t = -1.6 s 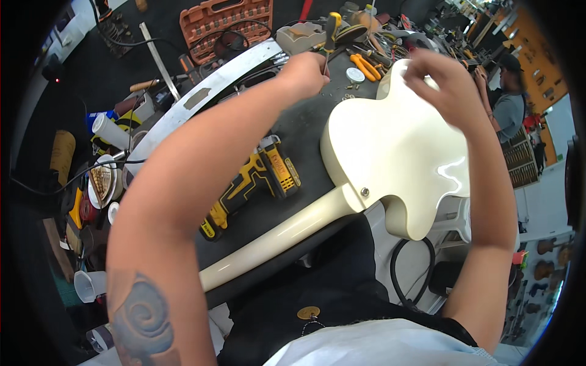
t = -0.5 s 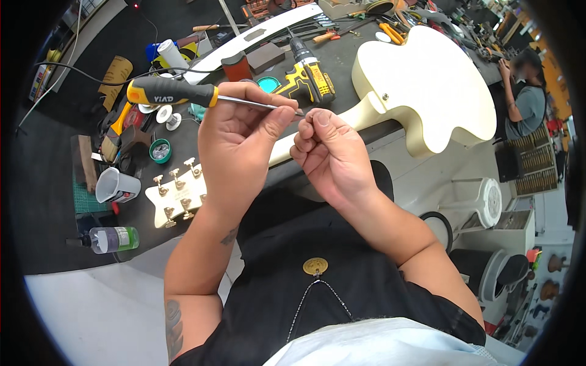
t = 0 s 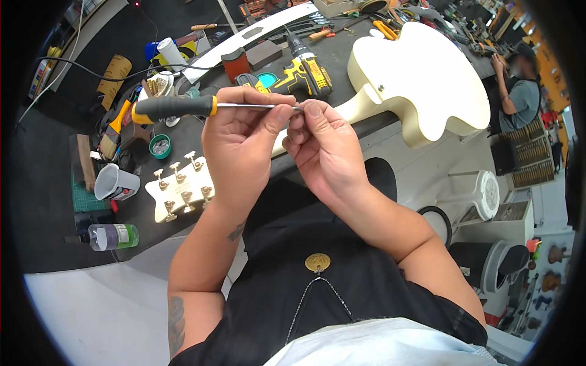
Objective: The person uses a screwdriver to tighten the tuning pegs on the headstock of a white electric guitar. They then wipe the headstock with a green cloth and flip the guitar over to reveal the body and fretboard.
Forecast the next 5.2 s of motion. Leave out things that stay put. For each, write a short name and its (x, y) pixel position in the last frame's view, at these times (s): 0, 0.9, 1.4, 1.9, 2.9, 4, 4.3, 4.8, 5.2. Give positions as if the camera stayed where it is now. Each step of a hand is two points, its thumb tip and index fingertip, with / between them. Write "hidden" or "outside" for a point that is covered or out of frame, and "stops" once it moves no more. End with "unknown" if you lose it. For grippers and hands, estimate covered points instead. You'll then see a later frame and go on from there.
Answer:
yellow and black screwdriver: (209, 105) (126, 129) (148, 145) (156, 155) (148, 160) (149, 163) stops
small metal screw: (299, 109) (200, 131) hidden hidden hidden hidden hidden hidden hidden
left hand: (283, 107)/(265, 97) (189, 129)/(177, 120) (167, 173)/(162, 172) (167, 179)/(166, 175) (166, 174)/(169, 173) stops
right hand: (316, 103)/(304, 108) (229, 120)/(230, 114) (215, 109)/(218, 111) (144, 138)/(128, 131) (138, 155)/(137, 147) (140, 151)/(138, 138) (138, 156)/(137, 144) (149, 140)/(153, 125) (148, 141)/(149, 128)

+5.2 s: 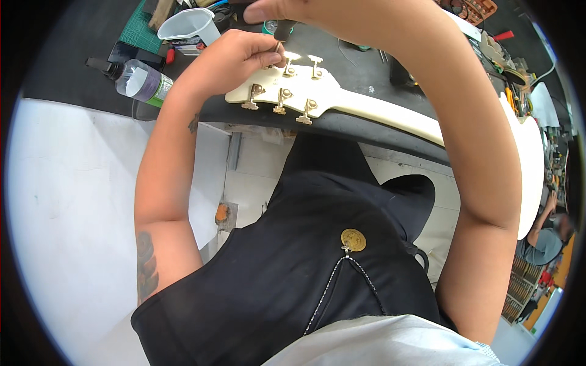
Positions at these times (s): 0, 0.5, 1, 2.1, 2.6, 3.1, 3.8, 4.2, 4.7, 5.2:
yellow and black screwdriver: (282, 33) (277, 34) hidden (171, 26) (181, 17) outside (403, 65) (408, 95) (324, 36) (326, 65)
small metal screw: hidden hidden hidden hidden hidden (472, 124) (416, 133) hidden hidden hidden
left hand: (282, 57)/(278, 57) (278, 58)/(278, 60) (265, 58)/(269, 56) (194, 37)/(205, 37) (203, 30)/(210, 32) (243, 11)/(265, 4) (424, 108)/(419, 105) (413, 125)/(414, 122) (340, 77)/(342, 73) (320, 92)/(327, 86)
right hand: (316, 9)/outside (318, 20)/(322, 16) (307, 47)/(305, 33) (496, 101)/(496, 98) (498, 95)/(499, 92) (469, 128)/(492, 122) (415, 137)/(444, 120) (411, 138)/(437, 122) (387, 113)/(404, 106) (393, 88)/(395, 69)

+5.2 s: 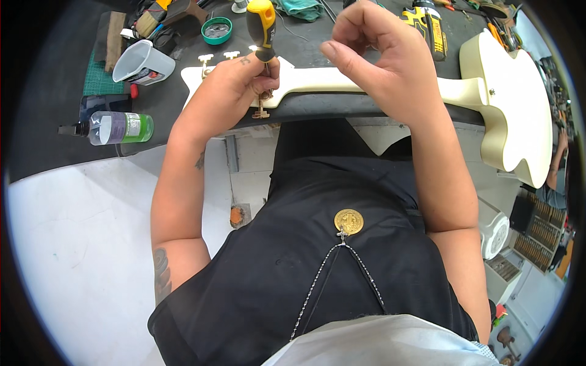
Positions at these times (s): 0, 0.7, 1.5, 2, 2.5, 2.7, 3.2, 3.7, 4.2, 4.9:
yellow and black screwdriver: (266, 52) (277, 63) (268, 68) (271, 76) (271, 68) (273, 69) (274, 65) (275, 71) (273, 69) (254, 101)
left hand: (269, 82)/(274, 73) (265, 84)/(277, 78) (268, 90)/(271, 86) (271, 90)/(274, 88) (274, 87)/(275, 86) (275, 89)/(276, 89) (281, 88)/(278, 87) (279, 90)/(275, 86) (279, 89)/(272, 86) (259, 103)/(269, 96)
right hand: (331, 52)/(328, 30) (338, 21)/(322, 9) (298, 34)/(305, 17) (313, 55)/(323, 33) (287, 71)/(287, 49) (310, 48)/(316, 26) (314, 61)/(327, 51) (323, 50)/(334, 38) (337, 73)/(342, 60) (318, 98)/(311, 54)

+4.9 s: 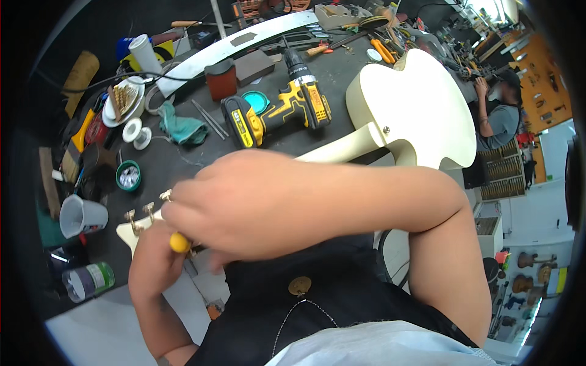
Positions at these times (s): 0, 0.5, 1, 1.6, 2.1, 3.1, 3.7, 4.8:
yellow and black screwdriver: (182, 246) (53, 233) (52, 246) (51, 263) (70, 268) (131, 273) (120, 249) (148, 237)
small metal screw: hidden hidden hidden hidden hidden (227, 264) (196, 251) hidden
left hand: (187, 246)/(191, 238) (76, 226)/(82, 218) (104, 242)/(76, 204) (76, 246)/(81, 236) (101, 252)/(112, 237) (182, 276)/(193, 260) (167, 248)/(174, 240) (166, 233)/(161, 233)
right hand: (224, 252)/(203, 218) (373, 55)/(374, 55) (374, 65)/(370, 62) (365, 50)/(366, 46) (368, 93)/(368, 78) (224, 272)/(235, 250) (198, 250)/(213, 228) (148, 250)/(125, 257)

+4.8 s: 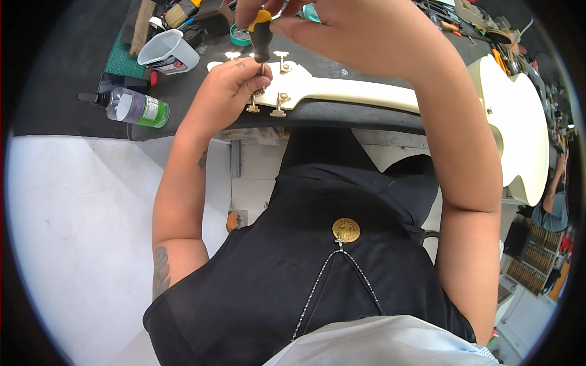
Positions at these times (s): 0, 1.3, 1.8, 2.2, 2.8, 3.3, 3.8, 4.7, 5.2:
yellow and black screwdriver: (262, 54) (258, 56) (260, 61) (256, 72) (257, 61) (258, 64) stops
left hand: (266, 81)/(260, 79) (264, 73)/(253, 72) (266, 77)/(265, 79) (263, 83)/(264, 81) (264, 82)/(265, 81) (265, 83)/(265, 83) (264, 86)/(266, 85) (264, 90)/(265, 78) (240, 110)/(254, 86)
right hand: (288, 27)/(257, 19) (284, 40)/(279, 26) (289, 30)/(286, 22) (275, 49)/(277, 37) (269, 40)/(257, 26) (285, 38)/(285, 32) (286, 36)/(288, 26) (287, 48)/(266, 35) (298, 44)/(293, 33)

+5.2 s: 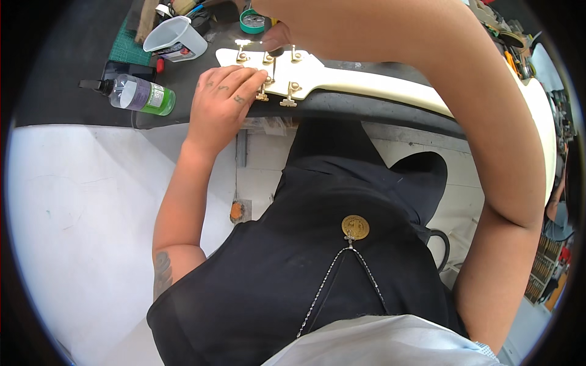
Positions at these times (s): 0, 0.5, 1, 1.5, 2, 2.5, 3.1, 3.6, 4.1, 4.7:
yellow and black screwdriver: (276, 51) (278, 52) (276, 51) (277, 52) (309, 51) (412, 67) (420, 68) (270, 38) (267, 41) (236, 40)
left hand: (248, 99)/(264, 74) (256, 88)/(267, 76) (256, 88)/(266, 76) (255, 87)/(267, 73) (245, 93)/(262, 76) (252, 94)/(265, 74) (252, 96)/(270, 74) (273, 63)/(279, 55) (272, 66)/(275, 60) (261, 76)/(252, 76)
right hand: (314, 31)/(309, 19) (310, 28)/(303, 13) (317, 28)/(299, 10) (315, 34)/(301, 8) (339, 14)/(374, 21) (446, 62)/(439, 70) (453, 66)/(445, 68) (275, 15)/(296, 1) (282, 12)/(260, 6) (270, 43)/(259, 26)

